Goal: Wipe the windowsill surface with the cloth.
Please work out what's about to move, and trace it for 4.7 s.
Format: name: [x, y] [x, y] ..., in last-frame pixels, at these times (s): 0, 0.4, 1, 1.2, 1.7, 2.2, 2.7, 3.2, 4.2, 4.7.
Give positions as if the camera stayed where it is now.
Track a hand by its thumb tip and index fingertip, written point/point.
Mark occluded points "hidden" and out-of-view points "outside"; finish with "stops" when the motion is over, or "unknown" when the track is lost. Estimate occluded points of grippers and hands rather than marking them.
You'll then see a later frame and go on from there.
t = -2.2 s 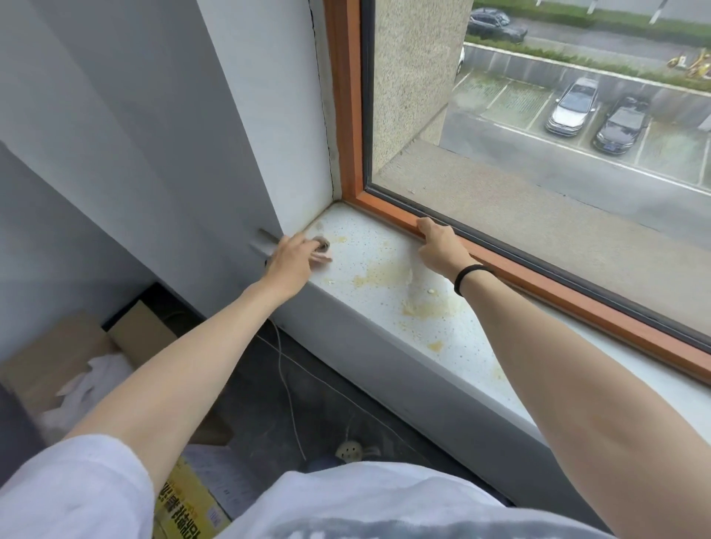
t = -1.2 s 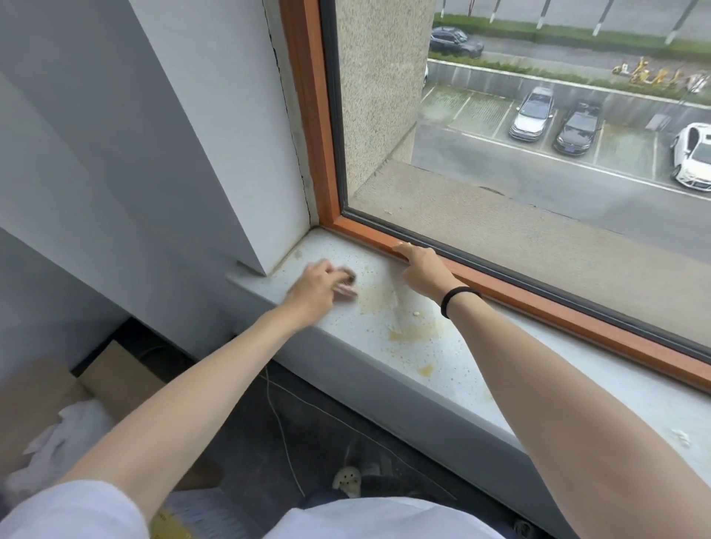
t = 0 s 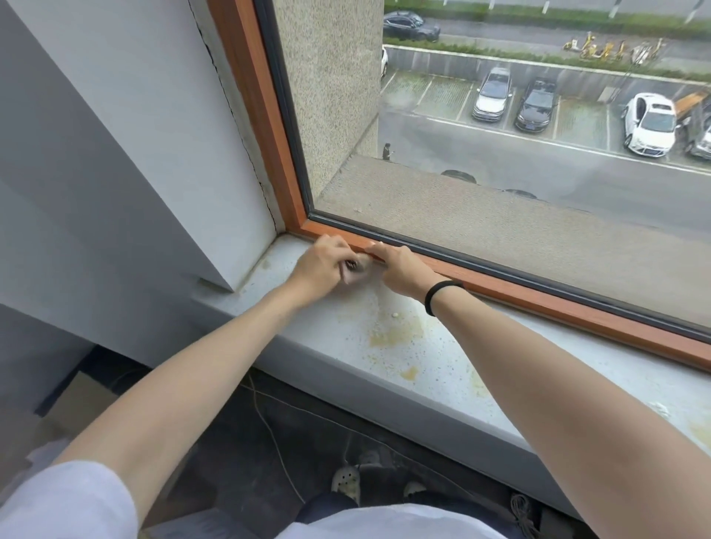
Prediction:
folded pinkish-brown cloth: [353, 267] [372, 321] [360, 312] [332, 295] [349, 292] [385, 302] [412, 285] [423, 298] [434, 394] [475, 273]
left hand: [343, 265]/[358, 261] [353, 307]/[380, 305] [337, 312]/[358, 301] [310, 295]/[331, 277] [326, 296]/[344, 281] [362, 305]/[383, 295] [392, 277]/[413, 270] [397, 289]/[426, 285] [396, 379]/[436, 386] [456, 268]/[477, 260]
right hand: [385, 266]/[365, 254] [395, 266]/[367, 246] [402, 263]/[369, 245] [400, 273]/[369, 250] [436, 341]/[448, 305] [432, 392]/[428, 381] [433, 389]/[433, 380] [431, 386]/[429, 378] [501, 461]/[483, 411] [516, 469]/[503, 430]

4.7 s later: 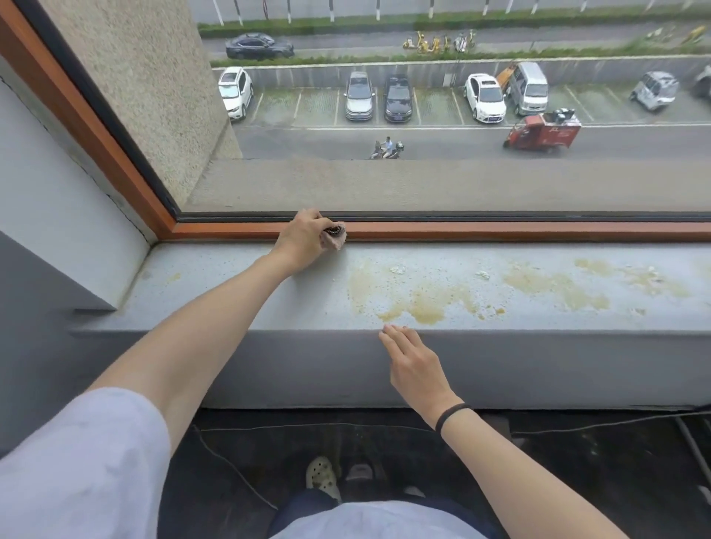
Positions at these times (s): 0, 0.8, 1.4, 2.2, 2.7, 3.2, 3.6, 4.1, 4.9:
folded pinkish-brown cloth: [333, 235] [332, 248] [333, 301] [378, 245] [388, 253] [393, 291] [385, 288] [397, 325] [407, 261]
left hand: [317, 234]/[332, 225] [330, 251]/[334, 250] [310, 301]/[337, 290] [362, 242]/[377, 238] [369, 246]/[388, 240] [377, 284]/[400, 276] [369, 285]/[387, 273] [376, 318]/[400, 312] [390, 255]/[405, 249]
right hand: [402, 363]/[384, 339] [405, 365]/[389, 353] [409, 362]/[393, 354] [437, 348]/[424, 326] [428, 347]/[415, 323] [434, 344]/[414, 326] [486, 324]/[474, 357] [462, 327]/[457, 340] [461, 337]/[462, 342]

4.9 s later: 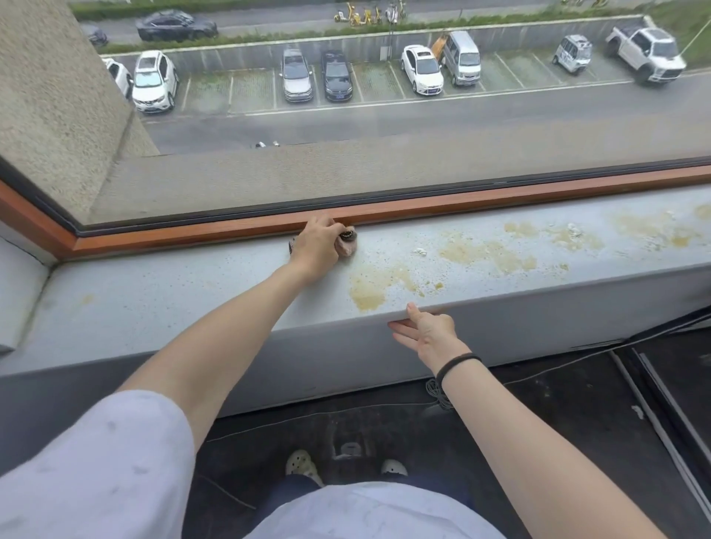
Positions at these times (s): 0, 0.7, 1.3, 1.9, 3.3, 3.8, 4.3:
folded pinkish-brown cloth: [345, 242] [360, 279] [359, 275] [357, 263] [386, 225] [393, 246] [417, 279]
left hand: [328, 239]/[343, 231] [339, 268]/[360, 266] [352, 275]/[360, 269] [342, 262]/[356, 259] [373, 223]/[387, 211] [378, 246]/[393, 237] [403, 274]/[416, 266]
right hand: [406, 310]/[407, 314] [403, 311]/[408, 314] [401, 309]/[402, 312] [400, 298]/[400, 302] [454, 286]/[453, 293] stops

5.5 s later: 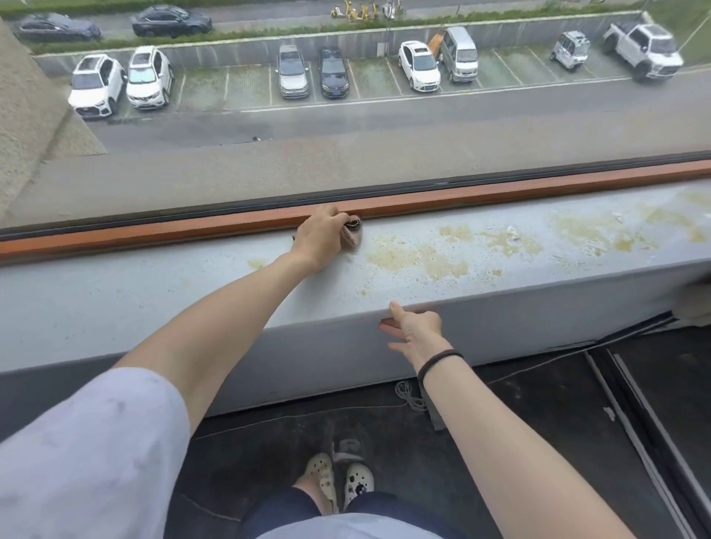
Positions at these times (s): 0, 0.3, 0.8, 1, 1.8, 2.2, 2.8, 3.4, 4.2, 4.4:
folded pinkish-brown cloth: [350, 232] [349, 225] [362, 259] [348, 226] [360, 282] [359, 253] [370, 212] [363, 218] [407, 279] [414, 294]
left hand: [333, 229]/[347, 221] [345, 230]/[348, 227] [348, 254]/[362, 251] [333, 226]/[349, 221] [340, 281]/[361, 275] [337, 253]/[358, 247] [349, 209]/[367, 202] [352, 214]/[368, 205] [385, 279]/[403, 271] [392, 296]/[416, 289]
right hand: [390, 306]/[393, 314] [384, 301]/[386, 309] [384, 293]/[385, 300] [382, 290]/[384, 298] [415, 279]/[417, 286] [404, 279]/[405, 286] [403, 283]/[404, 289] [407, 284]/[408, 293] [441, 312]/[439, 321] [501, 316]/[497, 325]

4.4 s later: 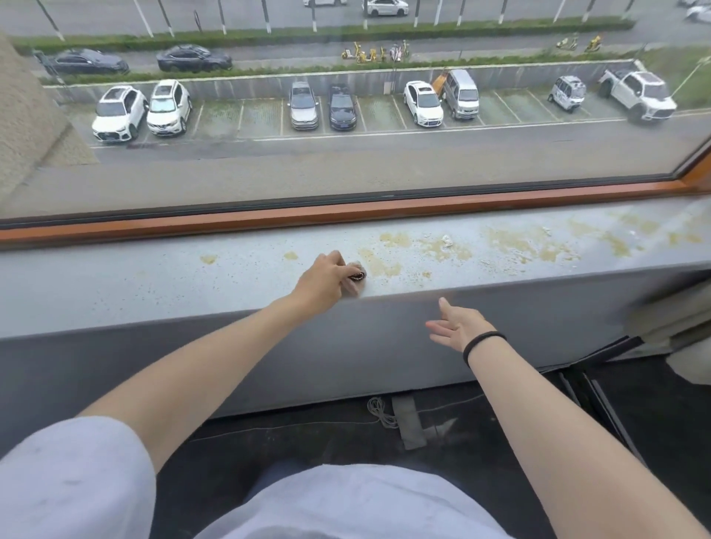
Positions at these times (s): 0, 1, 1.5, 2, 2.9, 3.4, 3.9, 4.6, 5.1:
folded pinkish-brown cloth: [353, 279] [391, 230] [403, 254] [413, 286] [449, 312] [428, 225] [447, 250] [423, 262] [451, 288]
left hand: [331, 279]/[356, 275] [374, 227]/[379, 220] [382, 248]/[398, 245] [393, 282]/[413, 278] [425, 306]/[444, 303] [410, 220]/[422, 214] [432, 242]/[443, 240] [409, 258]/[420, 251] [437, 285]/[448, 279]
right hand: [436, 302]/[436, 314] [457, 305]/[454, 309] [462, 309]/[458, 317] [465, 307]/[464, 312] [495, 306]/[489, 311] [491, 299]/[487, 299] [489, 295]/[485, 298] [487, 300]/[483, 301] [489, 304]/[486, 304]

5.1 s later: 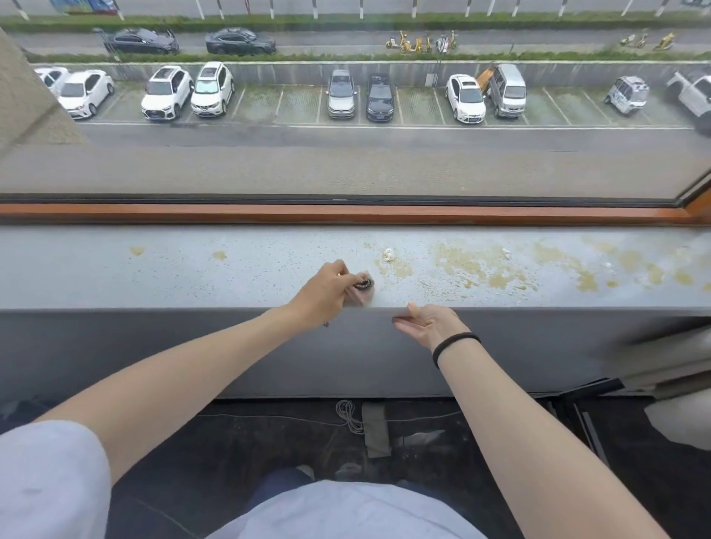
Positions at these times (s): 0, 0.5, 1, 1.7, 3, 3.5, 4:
folded pinkish-brown cloth: [360, 290] [359, 262] [399, 223] [396, 223] [419, 299] [444, 225] [444, 244]
left hand: [342, 285]/[360, 280] [340, 257]/[359, 250] [382, 216]/[397, 215] [384, 221]/[396, 221] [401, 293]/[415, 293] [432, 218]/[444, 223] [429, 238]/[445, 233]
right hand: [403, 313]/[407, 312] [403, 311]/[409, 309] [400, 309]/[404, 310] [448, 308]/[443, 326] [472, 310]/[469, 310] stops

